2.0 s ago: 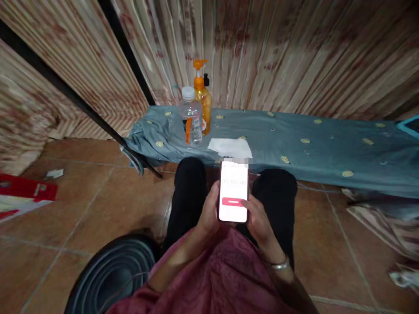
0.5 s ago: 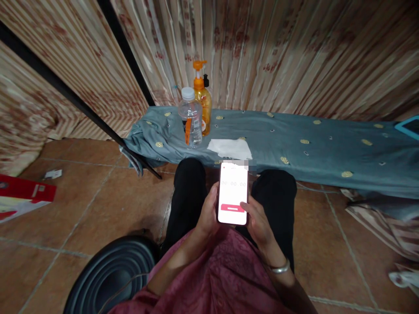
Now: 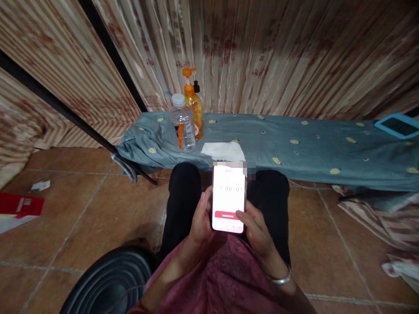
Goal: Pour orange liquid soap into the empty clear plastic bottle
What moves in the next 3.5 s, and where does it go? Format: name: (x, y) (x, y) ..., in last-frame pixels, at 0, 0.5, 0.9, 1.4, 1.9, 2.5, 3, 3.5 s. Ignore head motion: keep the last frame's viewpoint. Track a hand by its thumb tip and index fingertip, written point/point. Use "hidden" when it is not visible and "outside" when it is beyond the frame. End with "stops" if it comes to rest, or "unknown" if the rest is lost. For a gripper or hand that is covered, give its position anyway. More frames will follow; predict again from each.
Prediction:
smartphone: (228, 198) (230, 197) (228, 195) (225, 193) (224, 190) (235, 183) (274, 175) (301, 162)
left hand: (205, 189)/(221, 186) (207, 189)/(222, 186) (206, 188)/(220, 186) (204, 186)/(217, 182) (207, 186)/(217, 180) (222, 186)/(229, 174) (233, 179)/(239, 170) (219, 176)/(225, 176)
right hand: (234, 209)/(229, 196) (235, 209)/(229, 197) (235, 208)/(232, 196) (235, 214)/(238, 197) (221, 219)/(244, 189) (229, 207)/(239, 185) (267, 189)/(274, 179) (296, 170)/(309, 166)

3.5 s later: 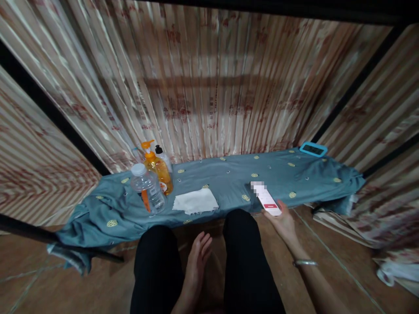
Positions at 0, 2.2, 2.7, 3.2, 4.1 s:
smartphone: (266, 199) (287, 177) stops
left hand: (196, 240)/(204, 233) (163, 223)/(138, 215) unknown
right hand: (266, 206)/(274, 200) (247, 249)/(257, 225) (249, 237)/(258, 215) (204, 199)/(205, 188) (203, 198)/(203, 189)

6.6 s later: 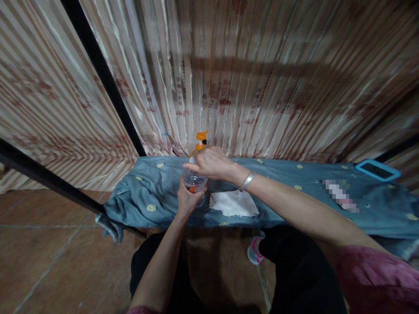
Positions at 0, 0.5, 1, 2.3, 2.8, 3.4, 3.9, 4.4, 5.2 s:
white bottle cap: (192, 161) (194, 162) (196, 162) (194, 163) (216, 160) (257, 194) hidden hidden hidden
left hand: (204, 187)/(187, 174) (204, 187)/(188, 174) (204, 186)/(187, 174) (204, 188)/(189, 175) (205, 189)/(187, 174) (205, 193)/(185, 176) (202, 197)/(182, 179) (202, 199)/(180, 180) (176, 189)/(160, 179)
right hand: (185, 165)/(197, 162) (185, 168)/(195, 160) (189, 168)/(192, 157) (194, 168)/(192, 164) (213, 169)/(210, 159) (255, 191)/(256, 188) (251, 193)/(250, 187) (242, 194)/(243, 191) (203, 151)/(203, 143)

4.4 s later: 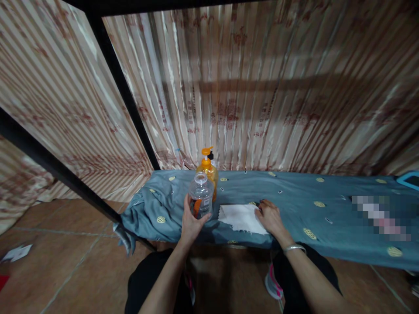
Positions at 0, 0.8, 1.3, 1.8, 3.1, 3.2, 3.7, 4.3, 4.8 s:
orange soap bottle: (210, 180) (210, 180) (212, 177) (235, 194) stops
orange pump with tube: (206, 157) (206, 157) (216, 152) (240, 161) (245, 172) stops
left hand: (209, 212)/(189, 193) (183, 202)/(170, 191) (180, 201)/(167, 191) (218, 218)/(206, 194) (247, 206)/(230, 188) stops
right hand: (253, 209)/(254, 206) (209, 165)/(210, 158) (209, 161)/(210, 160) (234, 170)/(234, 168) (237, 183)/(240, 173) (240, 184)/(240, 175) (241, 186)/(240, 174) (239, 186)/(244, 174) (238, 186)/(243, 174)

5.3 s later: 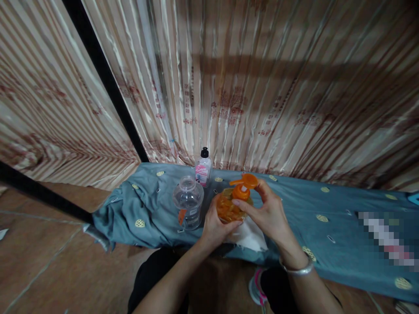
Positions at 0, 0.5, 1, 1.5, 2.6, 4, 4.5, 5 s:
orange pump with tube: (245, 188) (245, 187) (246, 186) (246, 187) (285, 159) (401, 191) (291, 224) (286, 222)
right hand: (234, 200)/(242, 183) (235, 200)/(241, 181) (236, 199)/(242, 182) (235, 199)/(239, 183) (262, 179)/(270, 167) (368, 200)/(351, 202) (283, 224)/(282, 224) (286, 223)/(288, 226)

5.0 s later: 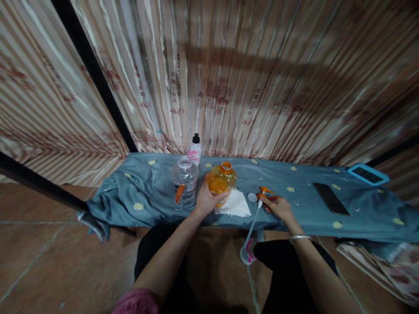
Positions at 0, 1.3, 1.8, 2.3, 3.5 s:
clear plastic bottle: (185, 182) (184, 180) (186, 189) (237, 251) (279, 233)
left hand: (227, 193)/(214, 174) (196, 190)/(174, 174) (197, 200)/(183, 186) (261, 297)/(247, 240) (237, 189)/(224, 171)
right hand: (264, 195)/(266, 198) (230, 261)/(228, 252) (213, 266)/(212, 260) (266, 269)/(244, 258) (303, 257)/(281, 245)

